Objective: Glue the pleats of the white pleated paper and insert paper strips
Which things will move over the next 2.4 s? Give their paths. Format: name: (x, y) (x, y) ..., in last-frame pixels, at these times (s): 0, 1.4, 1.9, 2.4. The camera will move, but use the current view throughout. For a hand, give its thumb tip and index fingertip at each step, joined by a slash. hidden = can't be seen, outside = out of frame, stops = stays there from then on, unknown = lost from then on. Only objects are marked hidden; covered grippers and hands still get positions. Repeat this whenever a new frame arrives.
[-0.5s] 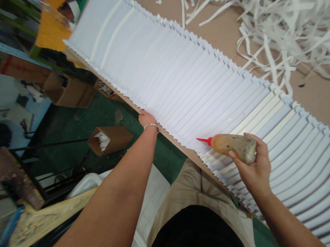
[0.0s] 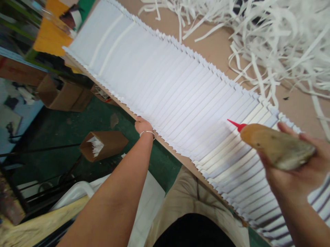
glue squeeze bottle with red nozzle: hidden (255, 121) (239, 138) (222, 155)

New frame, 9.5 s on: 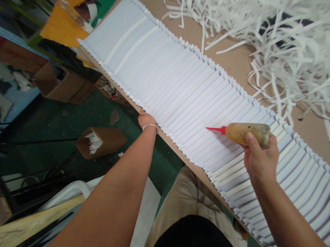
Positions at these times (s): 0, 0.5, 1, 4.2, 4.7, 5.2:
glue squeeze bottle with red nozzle: (245, 134) (219, 150) (277, 123) (270, 95) (251, 112) (226, 131)
right hand: (251, 132)/(260, 129) (217, 153)/(232, 142) (266, 129)/(298, 116) (269, 93)/(285, 90) (253, 110)/(265, 107) (226, 134)/(239, 126)

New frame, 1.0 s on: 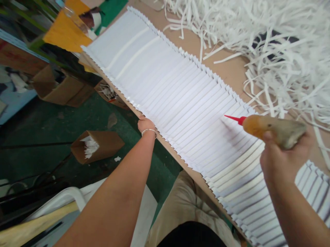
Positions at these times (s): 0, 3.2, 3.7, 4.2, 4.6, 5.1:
glue squeeze bottle with red nozzle: (270, 130) (264, 103) (247, 119) (224, 137) (205, 147) (279, 110)
right hand: (260, 135)/(289, 123) (263, 101)/(277, 99) (248, 117)/(259, 114) (224, 139)/(235, 132) (202, 152)/(216, 139) (273, 114)/(296, 103)

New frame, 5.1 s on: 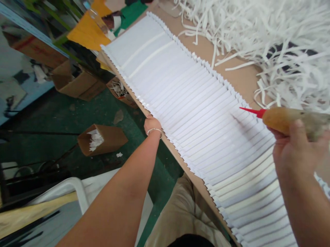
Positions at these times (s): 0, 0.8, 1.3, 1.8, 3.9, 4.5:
glue squeeze bottle with red nozzle: (293, 122) (267, 112) (244, 127) (217, 141) (228, 128) (210, 142)
right hand: (287, 126)/(313, 116) (270, 110)/(282, 109) (247, 126)/(257, 124) (214, 144)/(230, 136) (227, 129)/(240, 124) (203, 150)/(219, 132)

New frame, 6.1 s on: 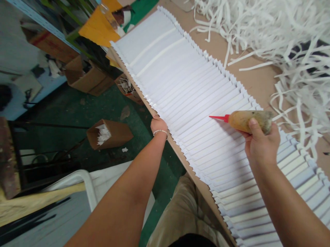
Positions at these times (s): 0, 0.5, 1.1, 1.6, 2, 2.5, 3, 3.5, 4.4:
glue squeeze bottle with red nozzle: (247, 121) (218, 136) (240, 134) (281, 96) (273, 96) (251, 110) (228, 123) (206, 134) (273, 90)
right hand: (251, 119)/(261, 118) (217, 137)/(229, 131) (230, 144)/(257, 125) (282, 97)/(298, 94) (275, 95)/(289, 92) (253, 107)/(265, 105) unknown

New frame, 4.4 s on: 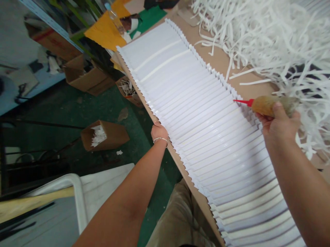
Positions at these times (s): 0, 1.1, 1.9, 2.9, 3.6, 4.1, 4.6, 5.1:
glue squeeze bottle with red nozzle: (272, 106) hidden (246, 129) (262, 103) (226, 123) (201, 136) (233, 115) (261, 97)

